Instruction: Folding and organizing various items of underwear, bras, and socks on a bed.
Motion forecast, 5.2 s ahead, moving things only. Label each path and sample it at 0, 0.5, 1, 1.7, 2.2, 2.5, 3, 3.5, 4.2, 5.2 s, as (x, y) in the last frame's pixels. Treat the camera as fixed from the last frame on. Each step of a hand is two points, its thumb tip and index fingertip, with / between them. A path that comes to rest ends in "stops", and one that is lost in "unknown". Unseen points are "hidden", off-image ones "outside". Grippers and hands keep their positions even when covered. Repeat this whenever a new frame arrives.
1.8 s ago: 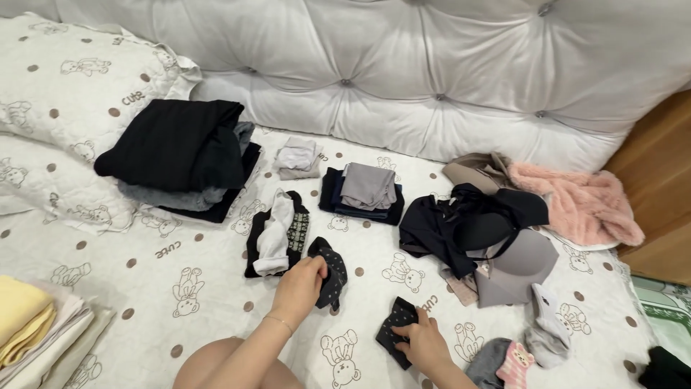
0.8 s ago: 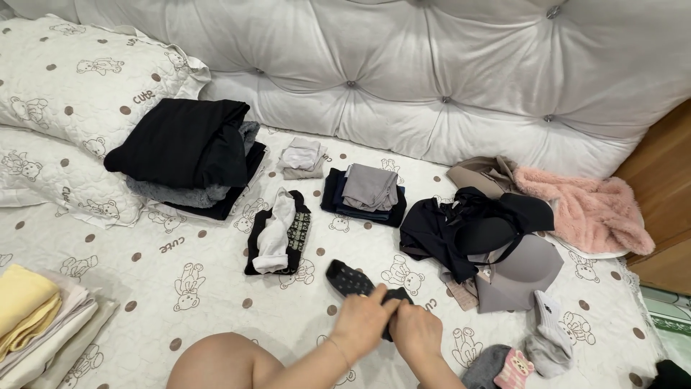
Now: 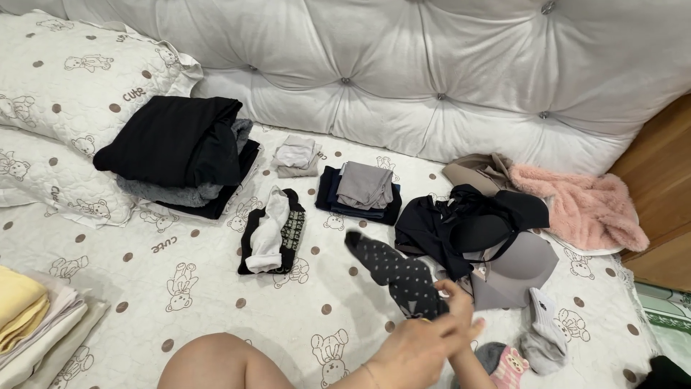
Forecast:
dark dotted sock: (393, 272) (367, 279) (192, 272) (188, 263) (187, 256) stops
dark dotted sock: (411, 287) (369, 285) (191, 281) (191, 273) (188, 260) stops
dark navy ankle sock: hidden hidden hidden hidden outside outside (616, 386) (556, 318) (429, 309) (431, 291)
black sock: (667, 374) (667, 374) (667, 374) (667, 374) (667, 374) (667, 374) (682, 385) (530, 308) (410, 323) (390, 309)
left hand: (427, 354)/(481, 322) (368, 269)/(352, 256) (187, 287)/(161, 262) (196, 281)/(163, 258) (409, 277)/(412, 239) (443, 286)/(447, 253) (446, 302)/(452, 274) (505, 297)/(478, 273) (420, 290)/(412, 290) (404, 280)/(392, 279)
right hand: (438, 302)/(431, 290) (387, 311)/(378, 294) (372, 280)/(365, 275) (414, 279)/(409, 272) (565, 333)/(565, 327) outside (617, 382)/outside (567, 311)/(529, 301) (424, 310)/(421, 304) (485, 317)/(473, 295)

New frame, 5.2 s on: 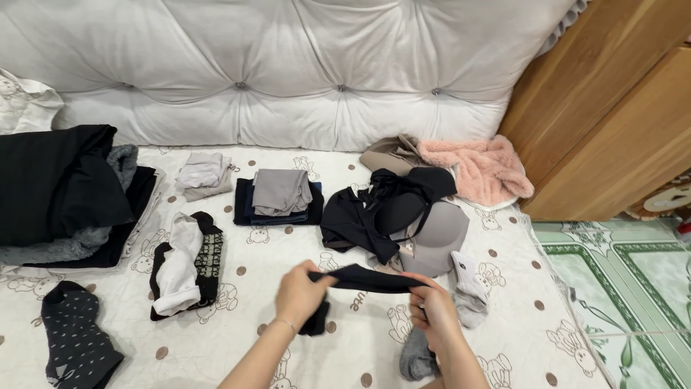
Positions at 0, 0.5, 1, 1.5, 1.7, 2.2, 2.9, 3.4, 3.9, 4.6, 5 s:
dark navy ankle sock: (367, 280) (468, 321) (468, 321) (468, 321) (468, 321) (468, 321) (481, 349) (322, 284) (253, 304) (209, 236) (212, 255)
black sock: (315, 314) (316, 278) (298, 289) (315, 293) (317, 285) (306, 291) (281, 289) (275, 305) (175, 344) (86, 337) (78, 339)
black wide-strap bra: (369, 216) (369, 216) (389, 219) (579, 223) (552, 233) (451, 233) (336, 271) stops
grey bra: (435, 237) (435, 237) (435, 237) (484, 272) (463, 270) (431, 233) stops
left hand: (334, 278)/(323, 280) (310, 250)/(309, 250) (293, 267)/(294, 269) (307, 264)/(311, 264) (308, 268)/(312, 261) (295, 277)/(303, 266) (266, 302)/(288, 282) (266, 299)/(284, 278) (160, 308)/(175, 303) (106, 327)/(100, 303) (160, 287)/(155, 271)
right hand: (415, 293)/(401, 274) (390, 252)/(404, 224) (392, 247)/(394, 235) (599, 251)/(603, 255) (586, 243)/(593, 249) (491, 244)/(487, 234) (468, 333)/(470, 324) (329, 278)/(326, 266) (248, 279)/(251, 287) (215, 251)/(212, 235) (218, 273)/(215, 260)

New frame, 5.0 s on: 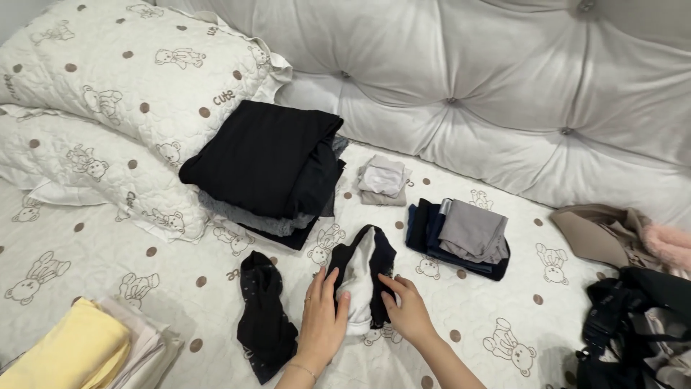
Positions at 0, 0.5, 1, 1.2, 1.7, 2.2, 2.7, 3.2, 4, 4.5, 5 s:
long black socks: (340, 265) (336, 268) (258, 263) (260, 309) (263, 309) (203, 348) stops
white socks: (358, 281) (358, 281) (358, 281) (358, 281) (358, 281) (322, 290) (339, 271) (344, 292) stops
left hand: (346, 293)/(338, 270) (336, 283)/(326, 277) (233, 274)/(241, 270) (242, 331)/(233, 323) (290, 332)/(266, 287) (321, 303)/(305, 277) (348, 295)/(344, 268) (445, 349)/(448, 320) outside/(536, 386) outside (553, 383)/(529, 372)
right hand: (385, 292)/(380, 275) (491, 360)/(481, 350) (429, 365)/(423, 357) (380, 353)/(375, 337) (362, 302)/(376, 273) (409, 329)/(424, 283) outside/(635, 387) outside outside (629, 385)/(583, 360) outside

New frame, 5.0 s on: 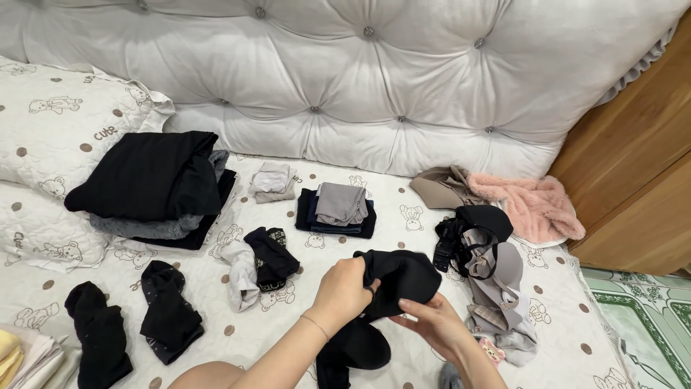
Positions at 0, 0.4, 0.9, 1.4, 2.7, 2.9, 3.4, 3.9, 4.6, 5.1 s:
black wide-strap bra: (383, 297) (391, 291) (400, 276) (406, 291) (344, 304) (339, 311) (341, 305) (381, 290) (343, 313) (339, 314)
left hand: (374, 281)/(361, 280) (372, 328)/(390, 299) (360, 295)/(338, 240) (345, 287)/(331, 287) (369, 326)/(358, 294) (330, 303)/(331, 293) (341, 260)/(348, 274) outside (333, 282)/(328, 292) (347, 283)/(345, 289)
right hand: (401, 304)/(397, 294) (398, 298)/(396, 296) (446, 277)/(425, 284) (492, 236)/(450, 255) (390, 274)/(383, 264) (414, 260)/(409, 249) (397, 265)/(400, 262) (431, 249)/(439, 220) (372, 287)/(369, 276) (364, 274)/(363, 255)

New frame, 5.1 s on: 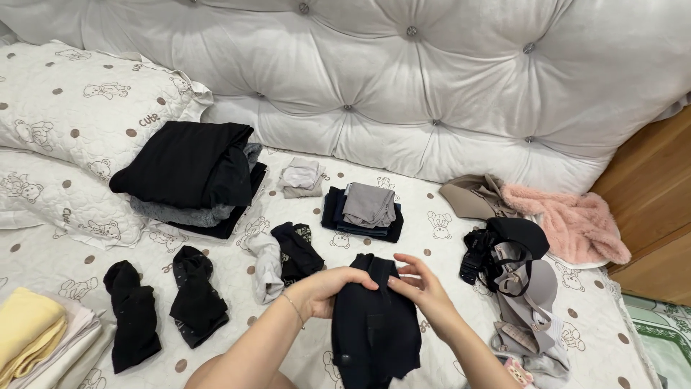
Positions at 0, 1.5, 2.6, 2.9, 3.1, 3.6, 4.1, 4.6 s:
black wide-strap bra: (375, 322) (308, 285) (170, 310) (175, 291) stops
black padded bra: (507, 243) (507, 243) (507, 243) (507, 243) (507, 243) (502, 241) (521, 271) (458, 333)
left hand: (376, 288)/(374, 294) (294, 279)/(294, 279) (247, 291)/(201, 281) (383, 281)/(365, 260) (411, 279)/(405, 265) (380, 271)/(382, 265) (428, 278)/(409, 246) (427, 328)/(416, 298)
right hand: (393, 280)/(391, 261) (296, 318)/(281, 294) (378, 284)/(372, 276) (478, 292)/(476, 284) (522, 277)/(521, 267) (530, 239)/(534, 250) (572, 260)/(553, 257) (461, 302)/(455, 294)

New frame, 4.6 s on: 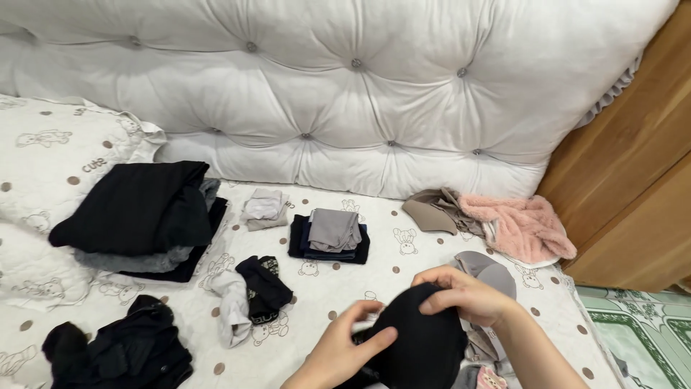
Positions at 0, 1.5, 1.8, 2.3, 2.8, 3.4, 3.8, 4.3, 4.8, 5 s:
black padded bra: (419, 338) (364, 309) (328, 321) (133, 328) (129, 359) (118, 345) stops
grey bra: (488, 283) (488, 283) (488, 283) (488, 283) (488, 283) (488, 283) (488, 283) (486, 278) (402, 310) (369, 335)
left hand: (393, 339)/(382, 310) (340, 340)/(342, 324) (280, 318)/(295, 318) (109, 320)/(124, 319) (94, 356)/(46, 384) (302, 270)/(297, 258) (390, 287)/(397, 283) (378, 293)/(386, 290) (358, 308)/(336, 319) (326, 340)/(313, 336)
right hand: (422, 308)/(416, 302) (394, 295)/(386, 292) (363, 313)/(374, 315) (233, 316)/(231, 311) (280, 298)/(276, 304) (414, 262)/(407, 260) (486, 293)/(485, 293) (462, 308)/(463, 307) (378, 346)/(371, 343) (365, 366)/(357, 364)

